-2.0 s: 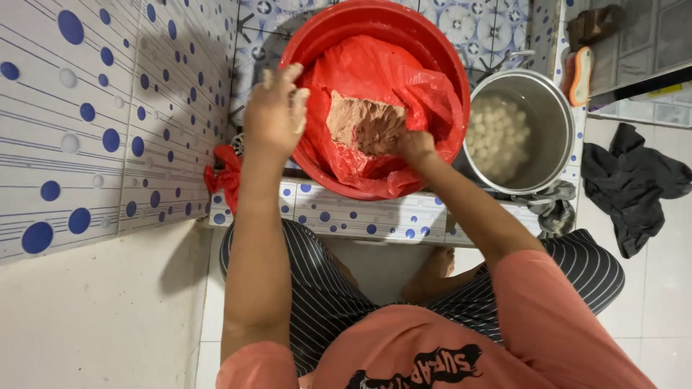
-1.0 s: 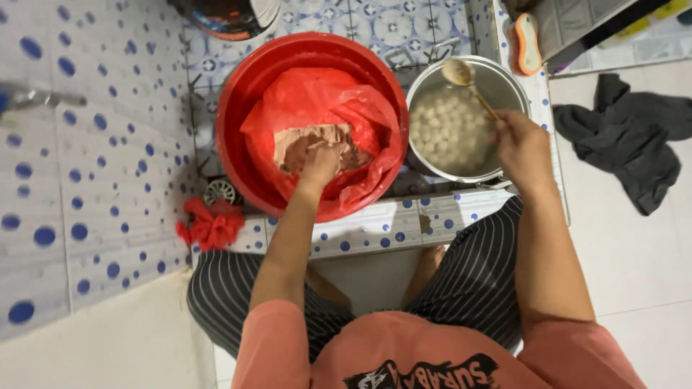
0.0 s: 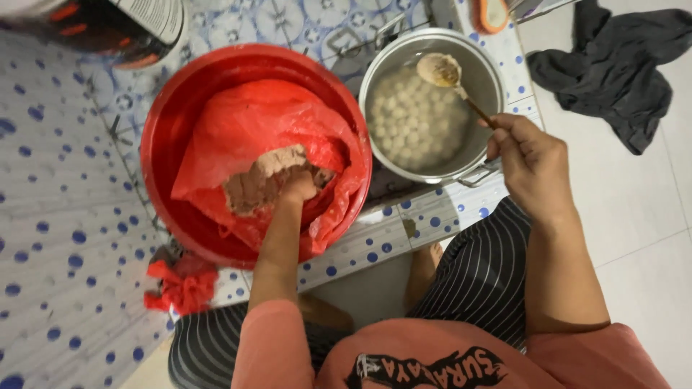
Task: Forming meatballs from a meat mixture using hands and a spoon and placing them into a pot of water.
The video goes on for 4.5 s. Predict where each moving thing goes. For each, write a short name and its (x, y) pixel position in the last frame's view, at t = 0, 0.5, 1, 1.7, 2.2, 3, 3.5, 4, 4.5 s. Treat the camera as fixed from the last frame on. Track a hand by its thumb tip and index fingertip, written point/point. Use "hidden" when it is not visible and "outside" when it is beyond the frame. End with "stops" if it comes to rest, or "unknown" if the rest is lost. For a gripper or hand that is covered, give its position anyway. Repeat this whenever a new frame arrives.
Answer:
gold metal spoon: (462, 92) (450, 109) (611, 228) hidden hidden (383, 141) (379, 146) (364, 155) (291, 194)
handful of meat paste: hidden (281, 186) (248, 209) (273, 193) (250, 212) (255, 206) (258, 210) (262, 199) (282, 206)
left hand: (319, 188)/(306, 181) (298, 199)/(293, 179) (235, 193)/(232, 173) (278, 167)/(280, 163) (266, 186)/(259, 189) (280, 190)/(263, 179) (266, 181)/(267, 192) (275, 182)/(272, 181) (306, 185)/(286, 181)
right hand: (501, 132)/(485, 123) (482, 148)/(467, 142) (545, 317)/(539, 342) outside (474, 240)/(470, 250) (401, 189)/(391, 200) (396, 191)/(388, 203) (387, 191)/(377, 193) (350, 217)/(338, 209)

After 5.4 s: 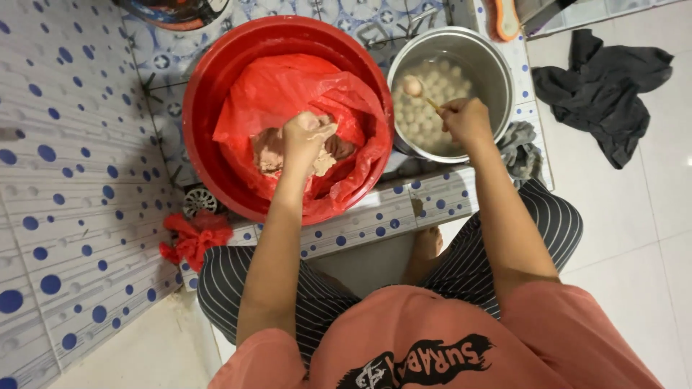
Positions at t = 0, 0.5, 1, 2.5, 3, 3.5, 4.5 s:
gold metal spoon: (427, 99) (423, 103) (352, 174) (345, 159) (352, 146) (355, 143) (371, 110)
handful of meat paste: (319, 143) (322, 138) (319, 138) (317, 132) (312, 129) (307, 129) (312, 141)
left hand: (334, 129)/(326, 126) (335, 117)/(309, 124) (334, 112)/(309, 119) (334, 116)/(323, 110) (327, 106)/(322, 106) (310, 112)/(311, 123) (336, 121)/(324, 129)
right hand: (441, 113)/(440, 110) (434, 116)/(432, 111) (369, 183)/(366, 178) (363, 172)/(357, 164) (370, 162)/(365, 156) (373, 158)/(368, 152) (398, 132)/(393, 124)

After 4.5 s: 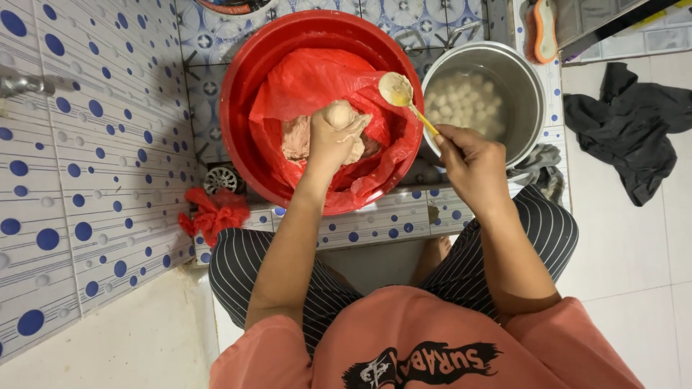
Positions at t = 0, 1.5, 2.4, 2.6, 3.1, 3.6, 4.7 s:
gold metal spoon: (413, 109) (439, 112) (386, 156) (391, 156) (504, 158) (519, 189) (403, 82)
handful of meat paste: (347, 134) (339, 129) (355, 123) (354, 127) (331, 121) (327, 110) (351, 117)
raw meatball: (339, 113) (422, 91) hidden hidden hidden hidden hidden
left hand: (374, 117)/(361, 123) (350, 127)/(344, 126) (376, 115)/(371, 114) (380, 121)/(372, 120) (354, 97)/(332, 104) (345, 94)/(334, 90) (377, 104)/(366, 101)
right hand: (437, 133)/(433, 125) (453, 125)/(449, 120) (401, 170)/(393, 164) (411, 174)/(401, 167) (528, 186)/(518, 179) (486, 241)/(476, 228) (426, 109)/(417, 96)

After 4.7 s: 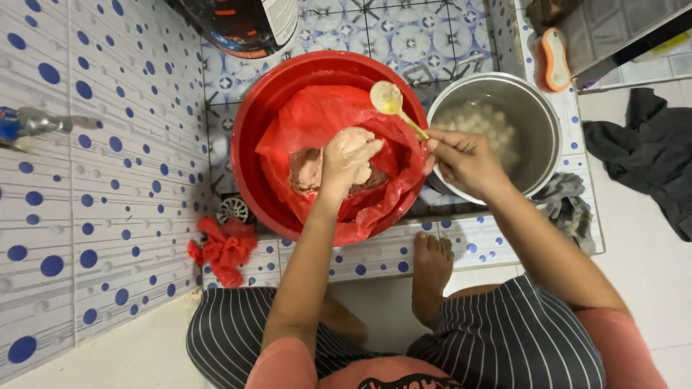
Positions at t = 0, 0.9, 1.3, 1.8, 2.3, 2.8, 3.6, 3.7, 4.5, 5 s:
gold metal spoon: (404, 117) (387, 136) (378, 156) (466, 145) (456, 130) (394, 176) (445, 147) (467, 141) (469, 149) (471, 153)
handful of meat paste: (355, 151) (362, 162) (353, 165) (352, 158) (353, 159) (366, 151) (337, 154) (341, 156) (345, 158) (349, 156)
raw meatball: hidden (358, 146) (358, 148) (452, 133) hidden hidden hidden hidden hidden hidden
left hand: (380, 138)/(370, 135) (381, 151)/(371, 145) (371, 158)/(364, 153) (365, 156)/(357, 153) (371, 144)/(354, 154) (395, 160)/(389, 153) (329, 128)/(343, 150) (347, 143)/(346, 144) (358, 159)/(356, 146) (364, 143)/(357, 145)
right hand: (428, 142)/(420, 130) (423, 161)/(412, 154) (401, 174)/(389, 166) (478, 158)/(475, 151) (472, 152)/(469, 146) (414, 187)/(406, 182) (467, 170)/(459, 160) (487, 159)/(478, 151) (505, 155)/(503, 151) (493, 163)/(487, 161)

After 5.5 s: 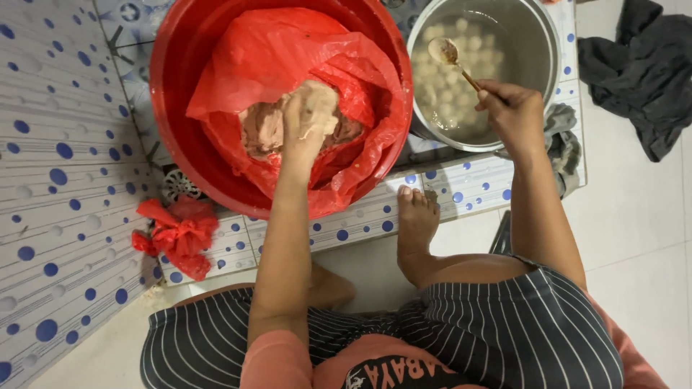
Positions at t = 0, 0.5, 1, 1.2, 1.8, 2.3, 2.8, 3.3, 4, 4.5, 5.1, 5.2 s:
gold metal spoon: (460, 68) (426, 81) (380, 95) (359, 104) (380, 128) (460, 70) (363, 150) (412, 111) (451, 60) stops
handful of meat paste: (315, 109) (319, 119) (325, 117) (329, 127) (326, 130) (297, 116) (332, 112) (288, 111) (301, 105) (307, 106) (310, 105) (312, 102)
raw meatball: hidden (318, 107) (323, 107) (325, 111) (359, 114) hidden hidden hidden hidden hidden hidden hidden
left hand: (330, 90)/(319, 95) (348, 101)/(333, 98) (365, 113)/(341, 96) (358, 115)/(341, 110) (343, 135)/(337, 133) (311, 105)/(296, 109) (351, 124)/(346, 97) (293, 85)/(286, 88) (328, 101)/(317, 93) (332, 89)/(329, 103) (337, 93)/(332, 105) (340, 106)/(331, 89)
right hand: (482, 94)/(477, 83) (452, 104)/(446, 92) (421, 126)/(406, 118) (406, 133)/(389, 122) (412, 144)/(402, 134) (481, 87)/(475, 79) (386, 157)/(376, 153) (445, 132)/(431, 120) (475, 92)/(471, 77) stops

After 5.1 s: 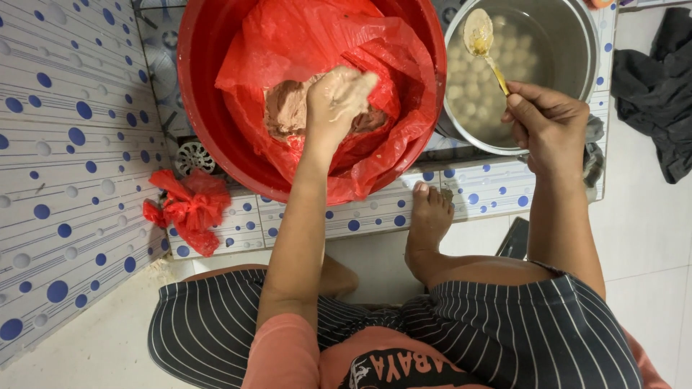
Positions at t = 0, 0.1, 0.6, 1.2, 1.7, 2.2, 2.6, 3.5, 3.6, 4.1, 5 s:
gold metal spoon: (490, 61) (490, 61) (486, 63) (392, 97) (429, 106) (499, 72) (504, 78) (511, 80) (513, 81) (500, 69) (529, 64)
handful of meat paste: (344, 91) (345, 87) (343, 91) (355, 113) (341, 117) (333, 118) (341, 117) (331, 118) (330, 118) (323, 118) (336, 103)
raw meatball: hidden hidden hidden (355, 98) (409, 87) hidden hidden hidden hidden hidden hidden
left hand: (374, 81)/(366, 93) (373, 95)/(366, 77) (372, 82)/(361, 96) (388, 106)/(371, 102) (350, 118)/(350, 115) (343, 121)/(341, 125) (350, 134)/(351, 113) (307, 124)/(300, 126) (307, 127)/(297, 119) (345, 143)/(329, 102) (354, 95)/(341, 79)
right hand: (513, 97)/(510, 83) (513, 97)/(510, 83) (507, 98)/(504, 83) (442, 133)/(419, 113) (457, 128)/(451, 119) (511, 92)/(503, 82) (517, 98)/(509, 90) (530, 103)/(522, 92) (534, 106)/(527, 93) (520, 94)/(513, 85) (543, 91)/(540, 80)

